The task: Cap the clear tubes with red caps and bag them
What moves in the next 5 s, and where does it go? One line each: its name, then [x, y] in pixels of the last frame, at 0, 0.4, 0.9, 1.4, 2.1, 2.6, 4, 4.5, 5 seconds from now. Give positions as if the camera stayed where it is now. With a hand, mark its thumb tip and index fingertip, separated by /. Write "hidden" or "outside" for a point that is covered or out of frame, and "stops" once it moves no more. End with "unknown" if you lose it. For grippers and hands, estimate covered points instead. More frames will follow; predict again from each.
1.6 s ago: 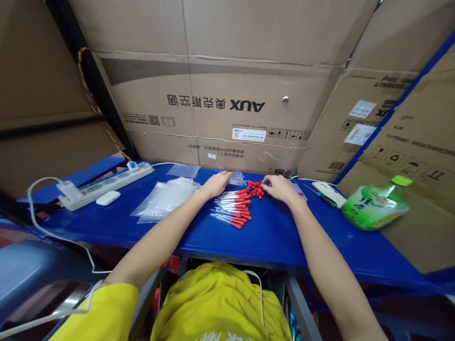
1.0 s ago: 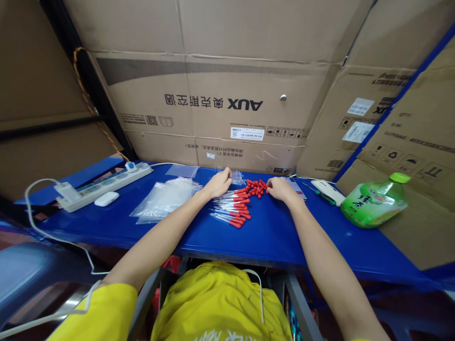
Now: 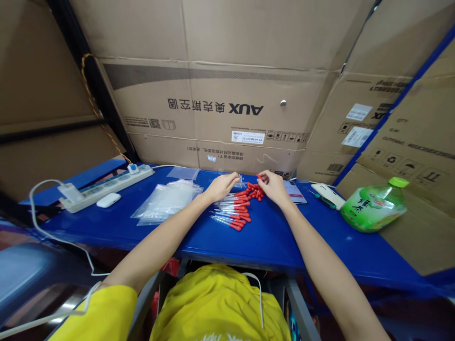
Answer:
red cap: [262, 178] [246, 179] [246, 180] [245, 186] [247, 181] [246, 181] [246, 181] [245, 186] [242, 189]
clear tube: [238, 178] [239, 179] [239, 179] [238, 185] [238, 180] [238, 182] [238, 181] [235, 185] [233, 190]
left hand: [239, 180]/[238, 184] [243, 179]/[242, 185] [244, 181]/[244, 185] [242, 187]/[242, 191] [240, 182]/[240, 185] [241, 183]/[242, 186] [241, 183]/[243, 183] [234, 180]/[236, 181] [231, 187]/[233, 188]
right hand: [259, 181]/[257, 178] [245, 182]/[244, 183] [246, 182]/[246, 184] [245, 188]/[244, 189] [245, 182]/[246, 181] [244, 184]/[245, 183] [245, 183]/[245, 181] [243, 187]/[242, 187] [240, 188]/[239, 191]

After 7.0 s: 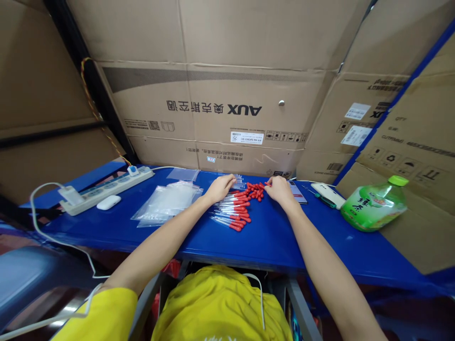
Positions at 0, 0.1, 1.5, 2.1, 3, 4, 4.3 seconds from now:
red cap: [268, 183] [267, 182] [245, 186] [247, 181] [246, 184] stops
right hand: [268, 187]/[267, 187] [268, 185]/[267, 184] [243, 187]/[243, 188] [247, 182]/[245, 182] [245, 185]/[244, 185] stops

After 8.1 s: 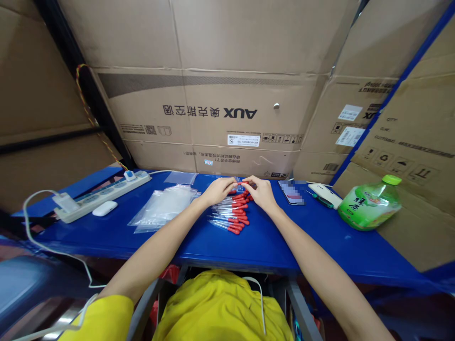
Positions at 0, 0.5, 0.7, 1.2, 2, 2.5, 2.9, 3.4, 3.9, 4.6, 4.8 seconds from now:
red cap: hidden hidden hidden hidden hidden [258, 191] [259, 191] [258, 189] [245, 185] stops
clear tube: hidden hidden hidden hidden hidden hidden [228, 184] [227, 184] [234, 181] stops
left hand: [238, 185]/[236, 190] [242, 185]/[239, 192] [242, 185]/[238, 191] [236, 190]/[233, 195] [227, 189]/[230, 191] [222, 192]/[223, 193] [226, 192]/[230, 189] [224, 190]/[226, 190] [235, 184]/[234, 187] [240, 184]/[241, 188] [239, 185]/[239, 189]
right hand: [242, 183]/[241, 184] [248, 184]/[247, 185] [246, 184]/[247, 185] [241, 187]/[240, 184] [260, 181]/[257, 181] [257, 191]/[256, 195] [255, 199]/[259, 195] [260, 191]/[258, 191] [247, 189]/[242, 185] [246, 183]/[244, 182] [245, 184]/[243, 183]

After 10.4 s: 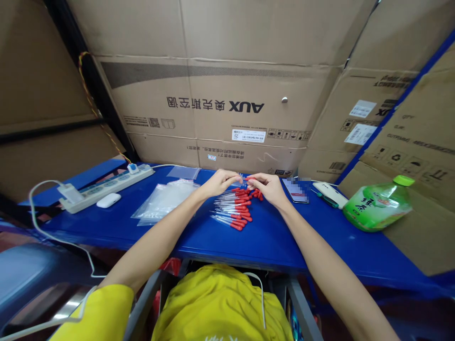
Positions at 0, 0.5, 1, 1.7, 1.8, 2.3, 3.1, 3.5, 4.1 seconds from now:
red cap: hidden hidden hidden hidden hidden [270, 191] [273, 189] [258, 177] [247, 176]
clear tube: hidden hidden hidden hidden hidden hidden [228, 177] [237, 175] [240, 175]
left hand: [240, 179]/[242, 185] [242, 179]/[243, 185] [234, 177]/[234, 181] [229, 186]/[230, 186] [228, 186]/[230, 186] [225, 187]/[228, 187] [225, 184]/[228, 184] [237, 178]/[237, 182] [244, 176]/[242, 184]
right hand: [249, 181]/[247, 179] [249, 181]/[246, 180] [246, 183]/[245, 182] [249, 183]/[246, 182] [256, 180]/[252, 179] [270, 191]/[269, 189] [275, 192]/[272, 190] [260, 177]/[257, 177] [247, 179]/[248, 177]

